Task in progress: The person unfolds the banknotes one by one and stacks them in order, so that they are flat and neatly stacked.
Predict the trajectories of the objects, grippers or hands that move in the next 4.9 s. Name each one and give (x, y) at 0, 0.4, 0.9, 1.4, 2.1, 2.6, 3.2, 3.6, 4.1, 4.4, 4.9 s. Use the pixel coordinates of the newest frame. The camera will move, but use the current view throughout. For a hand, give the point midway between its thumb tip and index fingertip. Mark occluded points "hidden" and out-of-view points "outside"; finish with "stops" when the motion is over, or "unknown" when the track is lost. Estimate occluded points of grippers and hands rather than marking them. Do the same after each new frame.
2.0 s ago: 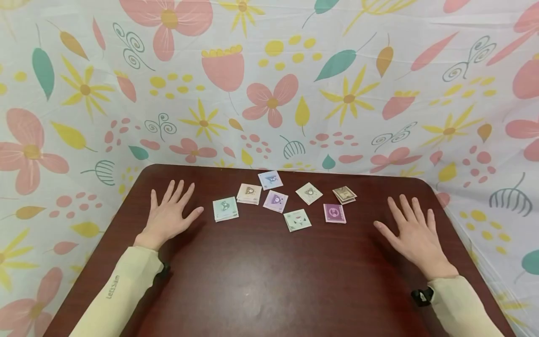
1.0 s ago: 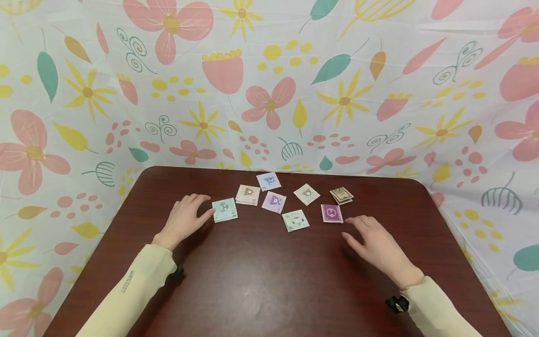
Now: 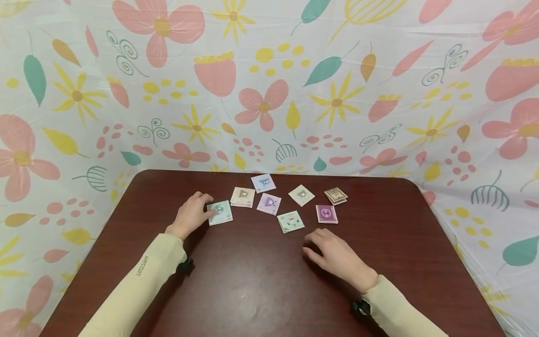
green 50 banknote: (220, 213) (220, 214) (220, 218) (224, 229) (257, 239) (272, 242) (275, 241) (277, 241) (280, 244) (283, 247) (281, 254)
left hand: (223, 207) (223, 210) (222, 214) (223, 225) (255, 237) (269, 242) (272, 242) (274, 242) (277, 247) (274, 244) (271, 232)
right hand: (314, 247) (312, 247) (314, 246) (316, 246) (303, 242) (298, 238) (299, 237) (299, 236) (303, 237) (305, 239) (303, 244)

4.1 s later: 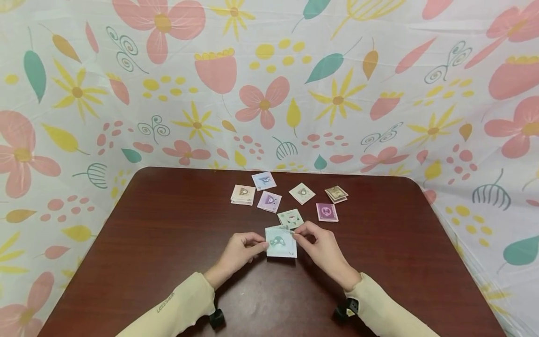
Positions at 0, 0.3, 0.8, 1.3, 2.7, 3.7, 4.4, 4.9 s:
left hand: (277, 245) (275, 242) (272, 230) (271, 234) (267, 242) (266, 242) (256, 211) (253, 190)
right hand: (303, 235) (305, 238) (304, 242) (310, 240) (315, 245) stops

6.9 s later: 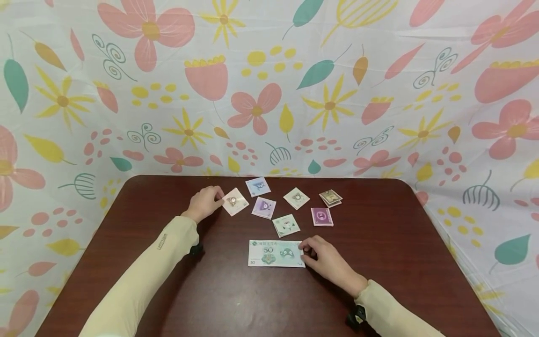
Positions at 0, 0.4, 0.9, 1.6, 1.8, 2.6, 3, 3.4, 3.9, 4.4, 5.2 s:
peach 20 banknote: (234, 201) (230, 202) (230, 207) (254, 229) (259, 234) (273, 242) (274, 243) (274, 242) (275, 243) (278, 245) (283, 253)
left hand: (232, 200) (226, 205) (227, 214) (250, 236) (255, 241) (269, 250) (269, 251) (269, 251) (271, 252) (273, 254) (268, 244)
right hand: (310, 253) (310, 253) (310, 253) (310, 254) (309, 253) (298, 247) (298, 247) (298, 246) (297, 244) (299, 244) (305, 246)

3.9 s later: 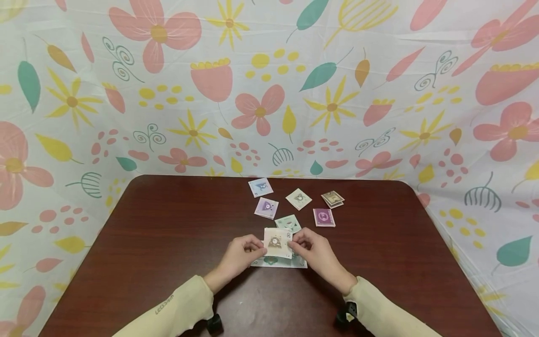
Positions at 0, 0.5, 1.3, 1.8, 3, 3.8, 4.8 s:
peach 20 banknote: (278, 242) (280, 245) (286, 252) (284, 258) (282, 248) (280, 247) (279, 252)
left hand: (273, 251) (276, 253) (270, 244) (273, 234) (265, 240) (265, 242) (266, 248)
right hand: (300, 244) (302, 243) (307, 246) (305, 249) (316, 240) (314, 246) (312, 251)

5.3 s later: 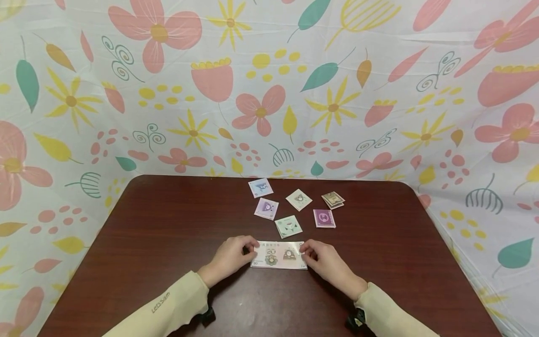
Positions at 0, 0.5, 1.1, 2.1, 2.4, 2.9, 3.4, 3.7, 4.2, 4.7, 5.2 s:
left hand: (265, 250) (265, 251) (265, 251) (263, 237) (259, 213) (256, 191) (260, 183) (260, 186) (260, 186) (257, 183) (252, 185)

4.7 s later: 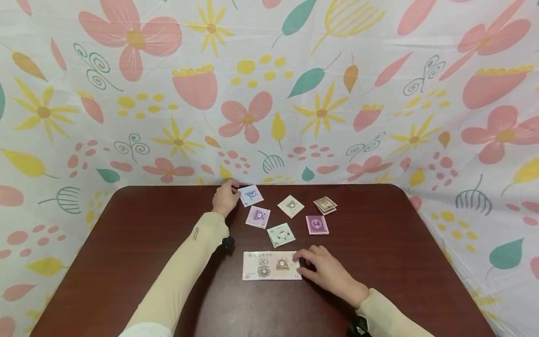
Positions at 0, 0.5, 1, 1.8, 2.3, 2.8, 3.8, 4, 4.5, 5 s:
blue banknote: (250, 195) (245, 196) (238, 199) (247, 211) (260, 225) (262, 226) (268, 232) stops
left hand: (248, 190) (242, 192) (236, 194) (242, 214) (254, 228) (258, 235) (266, 245) (268, 245) (272, 249) (277, 251)
right hand: (305, 265) (305, 265) (305, 265) (306, 266) (305, 265) (305, 265) (300, 252) (296, 246) (295, 244) (295, 235)

